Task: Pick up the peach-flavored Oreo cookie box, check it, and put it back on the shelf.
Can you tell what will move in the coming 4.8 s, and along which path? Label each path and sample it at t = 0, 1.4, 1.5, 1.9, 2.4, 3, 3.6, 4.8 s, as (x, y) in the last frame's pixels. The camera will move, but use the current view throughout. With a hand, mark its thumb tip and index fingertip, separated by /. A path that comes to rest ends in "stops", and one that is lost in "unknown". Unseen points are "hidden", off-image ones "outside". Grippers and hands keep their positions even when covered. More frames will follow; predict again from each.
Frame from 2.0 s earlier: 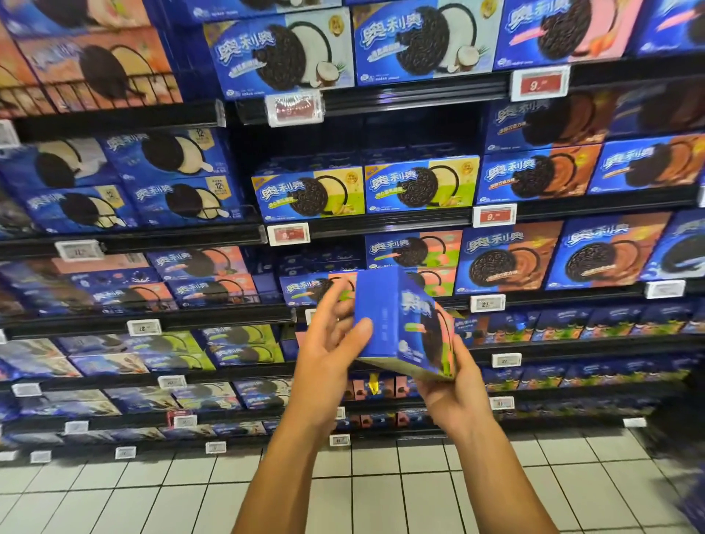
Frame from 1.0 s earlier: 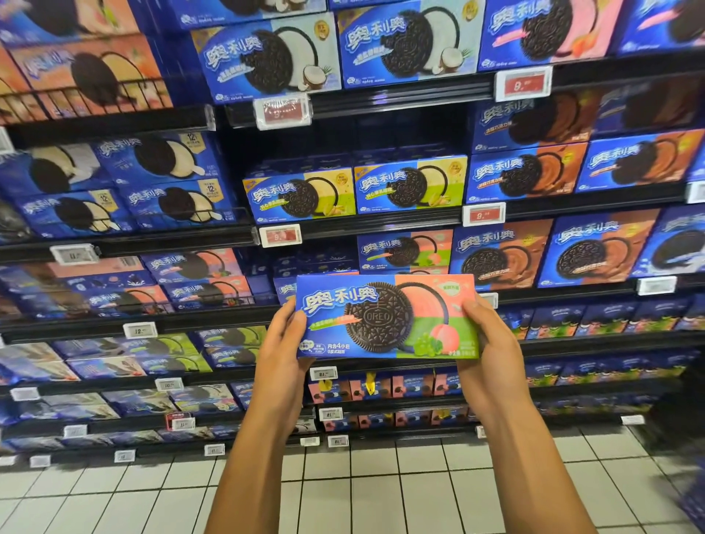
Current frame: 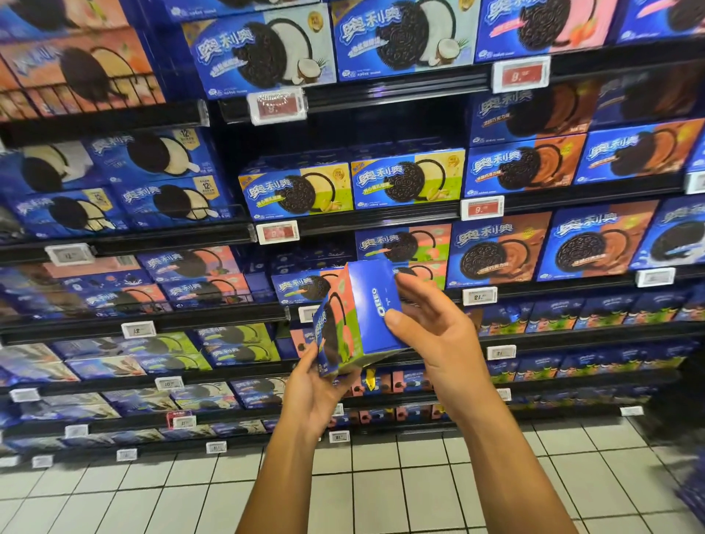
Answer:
blue, pink and green Oreo box: (358, 316) (374, 293) (374, 295) (368, 307) (366, 297) (367, 280) (364, 294) (364, 240)
left hand: (321, 344)/(336, 337) (282, 305)/(289, 285) (281, 315)/(284, 286) (275, 317)/(272, 286) (283, 312)/(277, 280) (296, 318)/(262, 274) (295, 279)/(301, 279) (279, 237)/(319, 222)
right hand: (389, 318)/(395, 279) (460, 298)/(444, 282) (459, 296)/(441, 280) (450, 299)/(439, 280) (449, 298)/(453, 267) (438, 302)/(458, 270) (443, 278)/(439, 265) (434, 231)/(452, 198)

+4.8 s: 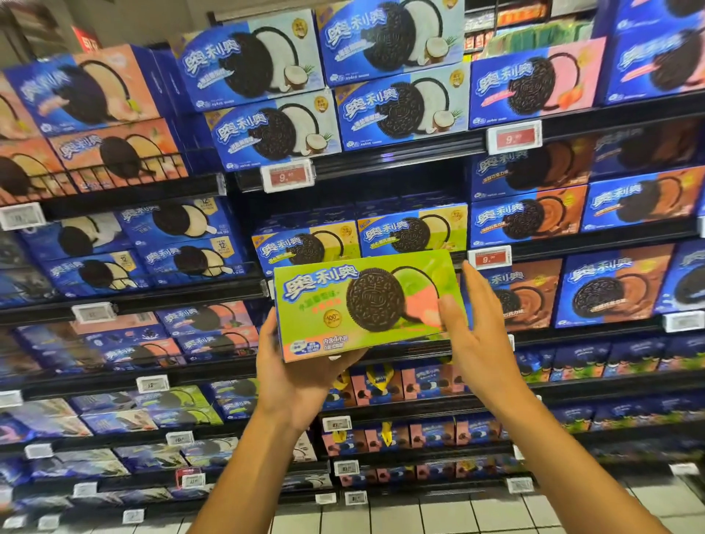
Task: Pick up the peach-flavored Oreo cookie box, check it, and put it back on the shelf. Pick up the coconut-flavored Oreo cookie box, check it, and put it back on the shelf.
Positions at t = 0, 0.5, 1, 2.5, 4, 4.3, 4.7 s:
blue, pink and green Oreo box: (369, 305) (370, 309) (366, 313) (336, 361) (319, 308) stops
left hand: (286, 305)/(325, 287) (291, 313)/(324, 302) (281, 319)/(316, 303) (267, 379)/(271, 362) (283, 309)/(281, 306) (291, 309)/(287, 306) (279, 329)/(284, 319)
right hand: (437, 296)/(455, 260) (444, 306)/(454, 267) (446, 307)/(450, 270) (405, 339)/(384, 329) (351, 299)/(364, 297) (352, 306)/(366, 296) (331, 298)/(323, 289)

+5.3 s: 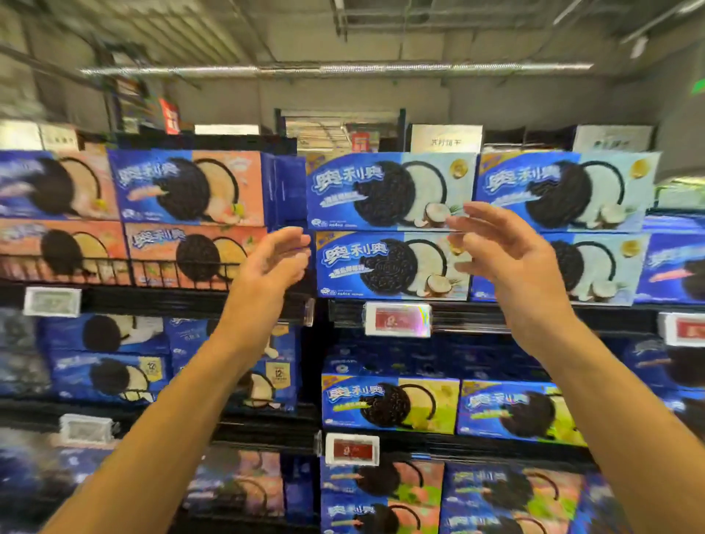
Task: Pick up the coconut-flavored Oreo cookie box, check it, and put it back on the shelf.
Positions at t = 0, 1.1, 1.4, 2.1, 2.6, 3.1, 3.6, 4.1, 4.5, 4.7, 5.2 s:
light blue coconut Oreo box: (391, 190) (388, 154) (406, 142) (471, 240) (438, 337) (357, 444) (350, 482) (334, 532) outside outside (281, 533)
left hand: (304, 255)/(308, 232) (302, 161)/(283, 121) (308, 139)/(305, 107) (348, 245)/(363, 210) (307, 372)/(297, 324) (212, 487)/(239, 431) (224, 526)/(237, 462) outside/(267, 525) outside outside outside/(163, 520)
right hand: (465, 235)/(460, 207) (468, 164)/(482, 114) (496, 146)/(519, 77) (612, 239)/(591, 193) (572, 348)/(550, 309) (483, 462)/(466, 421) (429, 531)/(418, 500) outside outside outside outside

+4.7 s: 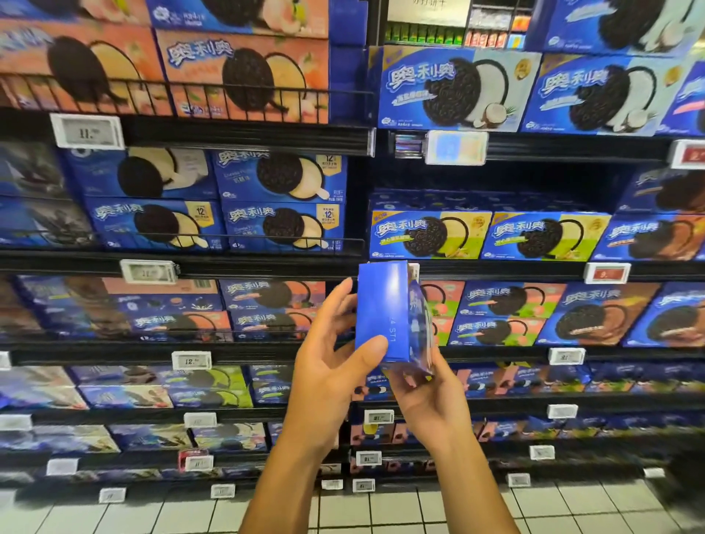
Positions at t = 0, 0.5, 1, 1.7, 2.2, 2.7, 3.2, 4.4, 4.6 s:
light blue coconut Oreo box: (394, 318) (372, 312) (376, 304) (349, 297) (354, 296) (380, 295) (366, 288) (380, 295) (387, 293)
left hand: (388, 344)/(363, 284) (295, 329)/(290, 298) (303, 329)/(286, 299) (322, 305)/(344, 286) (270, 308)/(318, 278) (273, 304)/(286, 280) (270, 301)/(257, 265) (265, 287)/(284, 277) (267, 296)/(288, 280)
right hand: (426, 344)/(407, 338) (453, 330)/(438, 313) (453, 321)/(428, 304) (416, 327)/(399, 292) (458, 301)/(452, 276) (472, 309)/(476, 275) (441, 313)/(463, 276) (496, 298)/(470, 274) (496, 291)/(468, 274)

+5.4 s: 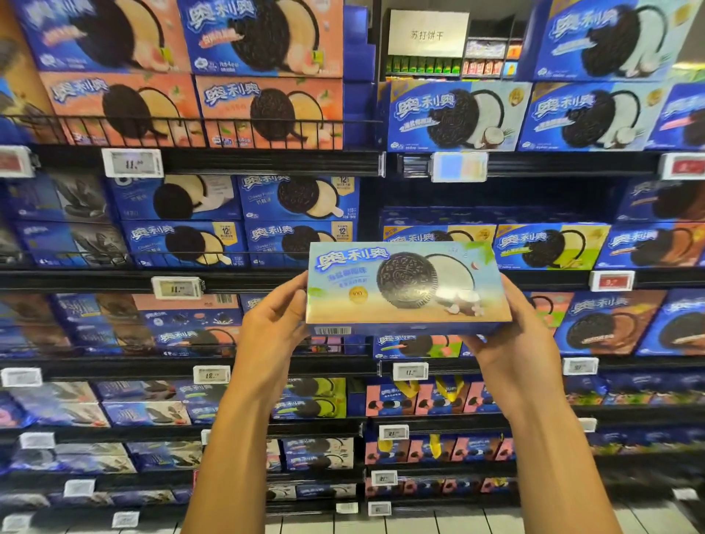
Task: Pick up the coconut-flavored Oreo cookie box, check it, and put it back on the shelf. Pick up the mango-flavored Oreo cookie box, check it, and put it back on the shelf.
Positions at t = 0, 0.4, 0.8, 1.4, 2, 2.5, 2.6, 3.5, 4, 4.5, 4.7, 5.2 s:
light blue coconut Oreo box: (408, 286) (396, 289) (401, 286) (437, 246) (439, 219) (456, 207) (467, 194) (473, 29) (464, 40) (463, 41) (467, 39) (470, 38)
left hand: (301, 289)/(312, 271) (295, 304)/(298, 280) (300, 298)/(305, 277) (397, 252)/(403, 228) (401, 216)/(412, 214) (367, 206)/(397, 196) (376, 190)/(398, 180) (407, 31)/(417, 8) (398, 28)/(397, 13) (403, 30)/(400, 18) (409, 26)/(378, 11) (249, 7)/outside
right hand: (499, 289)/(481, 268) (498, 294)/(486, 269) (499, 294)/(464, 279) (516, 260)/(495, 242) (433, 261)/(443, 206) (536, 209)/(537, 179) (538, 200)/(546, 171) (520, 42)/(551, 28) (510, 48)/(544, 35) (513, 52)/(543, 31) (528, 35)/(549, 13) (403, 3)/outside

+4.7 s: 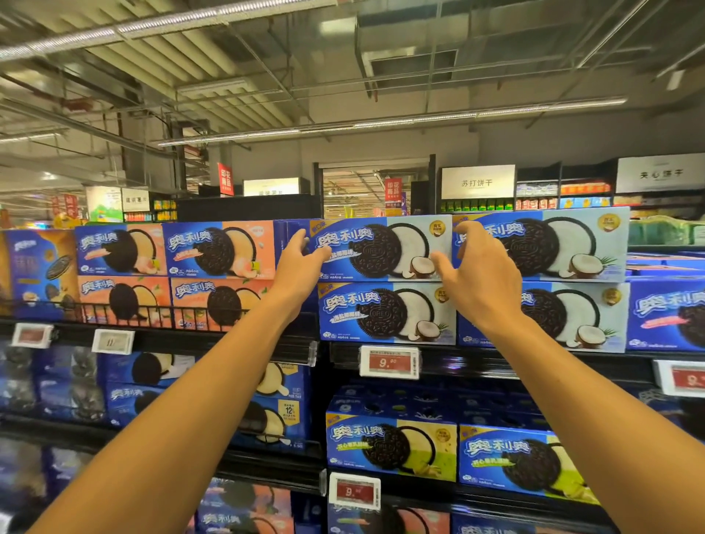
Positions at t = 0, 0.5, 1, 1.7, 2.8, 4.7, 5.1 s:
blue and peach-orange Oreo box: (219, 250) (219, 250) (223, 249) (185, 267) (298, 496) outside outside
left hand: (323, 244)/(307, 231) (180, 249)/(184, 240) (167, 263)/(164, 241) (125, 278)/(119, 257) (166, 514)/(192, 467) outside outside
right hand: (431, 248)/(454, 228) (296, 239)/(293, 221) (250, 262)/(266, 254) (209, 281)/(233, 258) (417, 532)/(406, 483) outside outside

